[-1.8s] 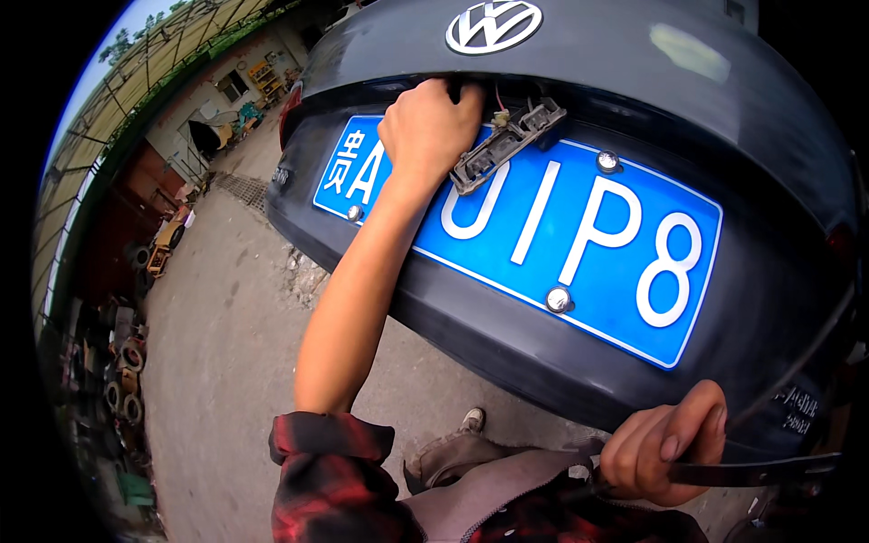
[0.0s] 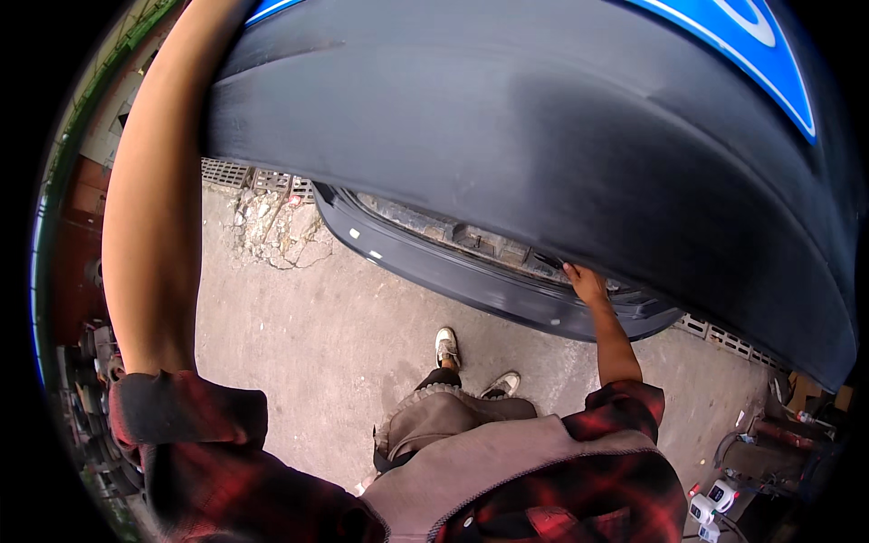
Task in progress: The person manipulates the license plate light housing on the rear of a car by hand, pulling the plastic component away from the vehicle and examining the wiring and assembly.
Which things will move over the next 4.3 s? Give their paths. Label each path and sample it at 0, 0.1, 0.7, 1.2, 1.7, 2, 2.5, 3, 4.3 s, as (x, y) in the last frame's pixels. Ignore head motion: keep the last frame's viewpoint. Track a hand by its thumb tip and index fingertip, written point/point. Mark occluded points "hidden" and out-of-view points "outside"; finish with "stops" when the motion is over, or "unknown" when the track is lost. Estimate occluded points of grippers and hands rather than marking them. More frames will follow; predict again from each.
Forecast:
dark gray car trunk lid: hidden hidden (409, 7) outside (403, 2) (410, 5) outside outside outside
right hand: (564, 265)/(570, 264) (565, 265)/(571, 261) (552, 270)/(559, 270) (552, 277)/(559, 276) (552, 281)/(560, 279) (529, 300)/(534, 294) unknown

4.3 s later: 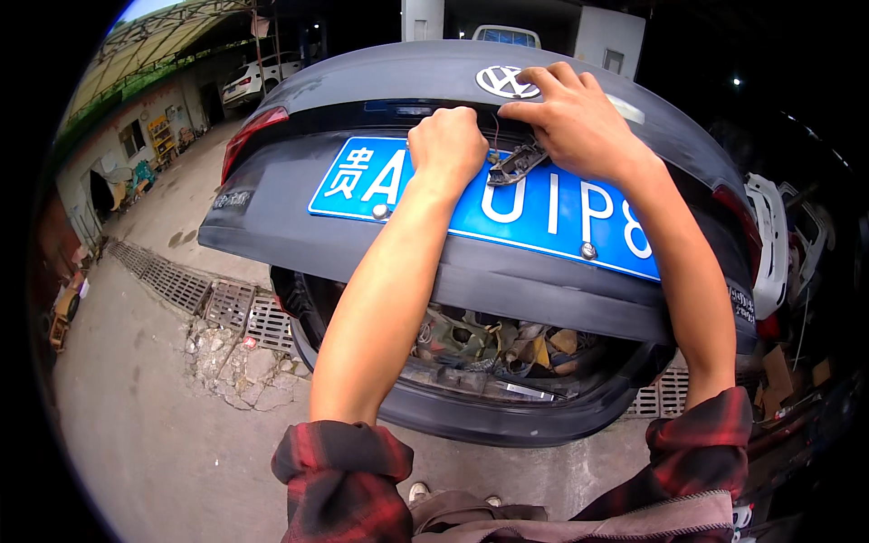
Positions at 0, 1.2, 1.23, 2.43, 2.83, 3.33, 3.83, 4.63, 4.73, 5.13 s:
dark gray car trunk lid: (492, 170) (504, 164) (505, 165) (498, 165) (491, 164) (505, 168) (512, 178) (504, 184) stops
left hand: (469, 126)/(467, 129) (476, 137)/(475, 135) (476, 138)/(474, 135) (477, 131)/(473, 126) (478, 131)/(476, 128) (487, 121)/(475, 120) (481, 123)/(471, 119) (491, 128)/(458, 139) (488, 125)/(454, 143) (492, 127)/(460, 135)
right hand: (535, 117)/(511, 105) (537, 141)/(550, 127) (537, 142)/(550, 129) (529, 133)/(540, 122) (532, 137)/(546, 124) (560, 143)/(546, 127) (557, 171)/(550, 133) (554, 191)/(557, 144) stops

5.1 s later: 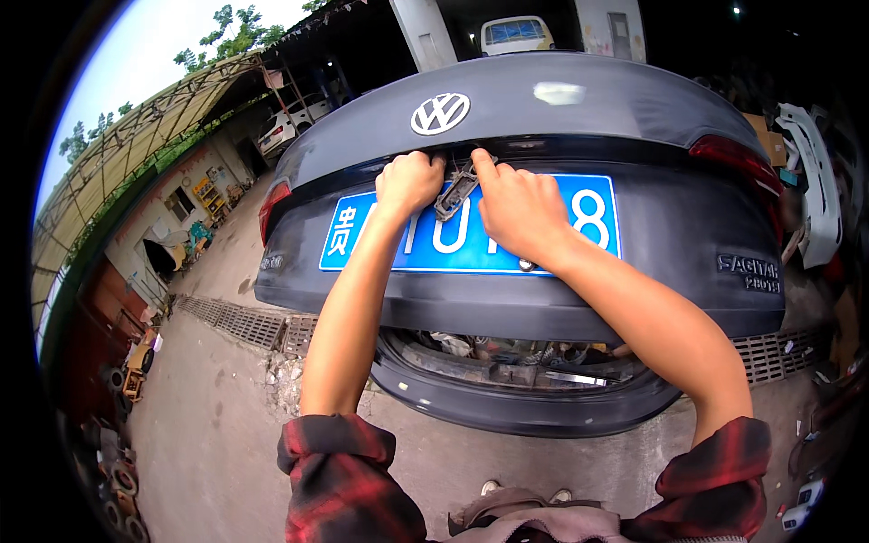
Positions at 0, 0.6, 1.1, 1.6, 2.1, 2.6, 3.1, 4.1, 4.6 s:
left hand: (440, 153)/(424, 165) (452, 156)/(434, 166) (422, 189)/(437, 153) (419, 175)/(422, 163) (420, 179)/(425, 165) (425, 188)/(439, 156) (426, 187)/(433, 154) (429, 187)/(441, 162) (451, 200)/(453, 174)
right hand: (496, 197)/(486, 151) (493, 197)/(483, 153) (486, 198)/(481, 153) (485, 201)/(479, 153) (483, 200)/(478, 153) (485, 195)/(479, 156) (489, 189)/(480, 156) (462, 176)/(466, 181) (452, 164)/(430, 156)

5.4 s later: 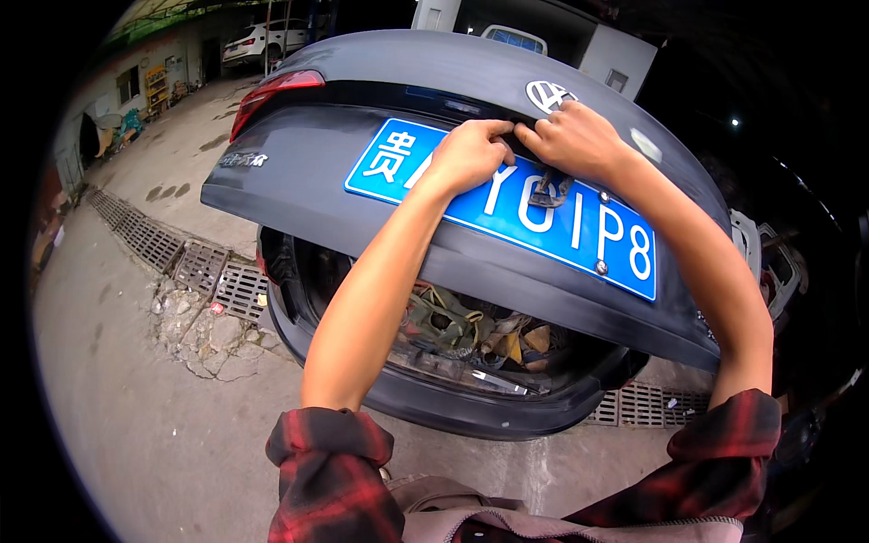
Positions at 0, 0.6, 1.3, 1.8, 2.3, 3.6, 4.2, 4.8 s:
left hand: (497, 149)/(505, 125) (521, 143)/(518, 122) (500, 131)/(494, 114) (483, 130)/(495, 113) (483, 138)/(505, 117) (515, 152)/(513, 138) stops
right hand: (546, 142)/(522, 125) (559, 149)/(525, 128) (563, 153)/(554, 136) (563, 151)/(552, 136) (563, 158)/(552, 146) (562, 165)/(548, 156) stops

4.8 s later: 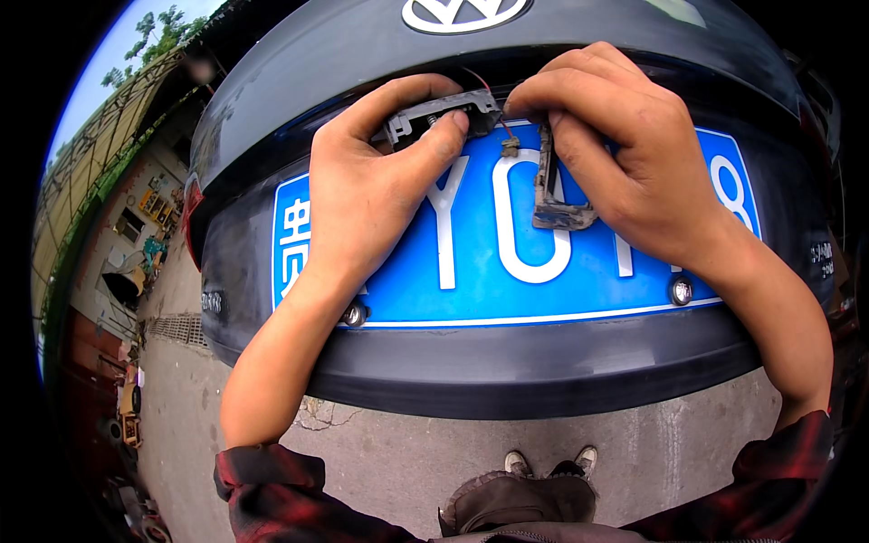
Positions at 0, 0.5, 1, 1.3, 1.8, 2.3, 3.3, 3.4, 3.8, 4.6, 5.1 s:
dark gray car trunk lid: (486, 170) (484, 171) (486, 170) (487, 170) (485, 168) (490, 169) (499, 154) (500, 151) (511, 157) stops
dusty rectangular plastic bracket: (550, 181) (548, 180) (550, 179) (551, 179) (550, 180) (554, 179) (570, 185) (574, 185) (575, 185) (584, 172) (583, 175)
black plastic light housing: (443, 115) (443, 116) (443, 117) (445, 116) (443, 120) (446, 130) (476, 169) (474, 162) (470, 120) (499, 261) (512, 268)
left hand: (465, 126)/(453, 96) (469, 127)/(452, 92) (466, 122)/(450, 95) (473, 124)/(453, 92) (468, 127)/(454, 96) (454, 147)/(439, 113) (474, 202)/(440, 178) (475, 190)/(442, 169) (465, 137)/(431, 132) (490, 284)/(468, 256) (485, 296)/(494, 293)

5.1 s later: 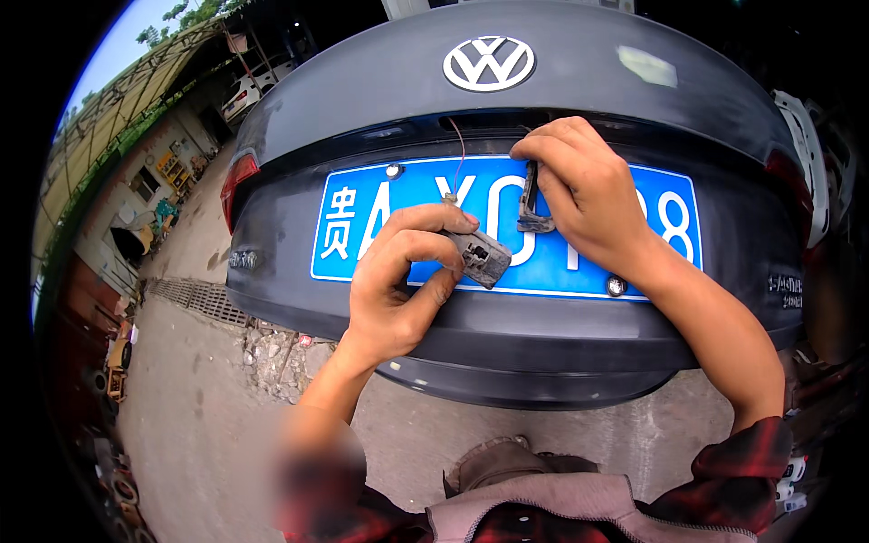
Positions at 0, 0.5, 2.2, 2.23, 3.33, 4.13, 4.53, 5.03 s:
dusty rectangular plastic bracket: (531, 200) (531, 205) (530, 203) (529, 204) (548, 142) (548, 142) hidden hidden
black plastic light housing: (474, 254) (473, 212) (359, 205) (358, 200) (396, 232) (415, 259) (419, 261) (412, 255)
red wire with connector: (451, 195) (451, 195) (451, 195) (451, 195) (432, 189) (426, 188) stops
left hand: (456, 271)/(458, 265) (464, 237)/(456, 188) (328, 208)/(358, 174) (331, 200)/(360, 168) (387, 179)/(421, 199) (444, 223)/(438, 235) (444, 230)/(442, 226) (437, 226)/(438, 210)
right hand: (543, 163)/(529, 156) (544, 168)/(531, 159) (546, 169)/(528, 158) (545, 169)/(528, 158) (476, 199)/(457, 177) (496, 198)/(461, 154) (490, 186)/(467, 160) (492, 189)/(470, 167)

